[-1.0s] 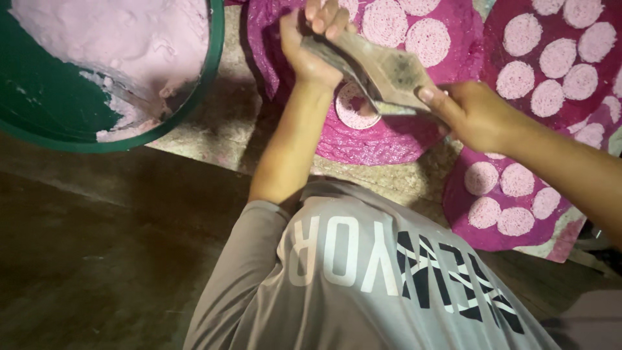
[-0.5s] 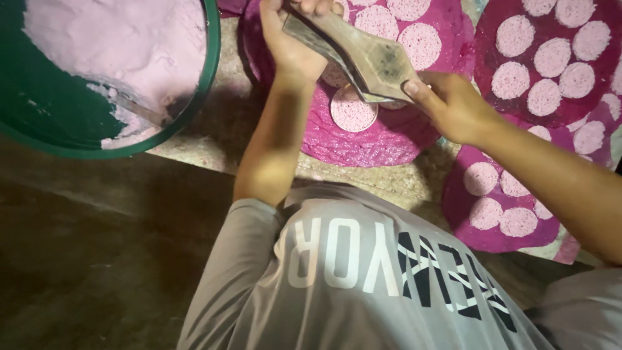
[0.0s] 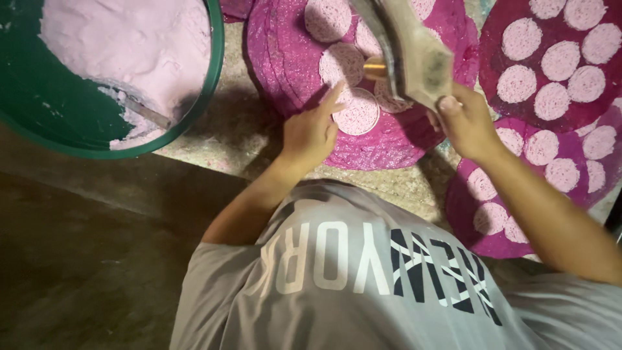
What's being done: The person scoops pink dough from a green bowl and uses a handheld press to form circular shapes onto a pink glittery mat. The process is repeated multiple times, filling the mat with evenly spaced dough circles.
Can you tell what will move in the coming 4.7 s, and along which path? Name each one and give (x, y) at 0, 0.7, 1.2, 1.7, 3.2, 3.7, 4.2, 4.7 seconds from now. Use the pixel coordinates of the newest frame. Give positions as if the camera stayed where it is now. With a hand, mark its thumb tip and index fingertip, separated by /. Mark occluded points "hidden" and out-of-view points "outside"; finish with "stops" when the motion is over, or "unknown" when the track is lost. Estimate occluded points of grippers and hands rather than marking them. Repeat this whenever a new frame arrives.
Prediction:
wooden hand press with brass cylinder: (408, 51) (521, 105) (520, 105) (518, 108) outside stops
thin ring mold: (356, 111) (356, 111) (356, 111) (346, 107) (262, 118) stops
pink glittery mat with dough circles: (362, 63) (362, 63) (362, 63) (362, 63) (368, 10) (398, 10) (518, 110) (580, 194)
left hand: (332, 123)/(335, 85) (323, 139)/(326, 101) (346, 137)/(319, 87) (353, 130)/(326, 78) (289, 13)/outside (300, 9)/outside (420, 46)/(463, 4) (507, 128)/(554, 104)
right hand: (446, 101)/(429, 111) (520, 163)/(480, 132) (516, 165)/(477, 135) (511, 165)/(475, 136) outside outside (546, 118)/(550, 99) (585, 219)/(592, 208)

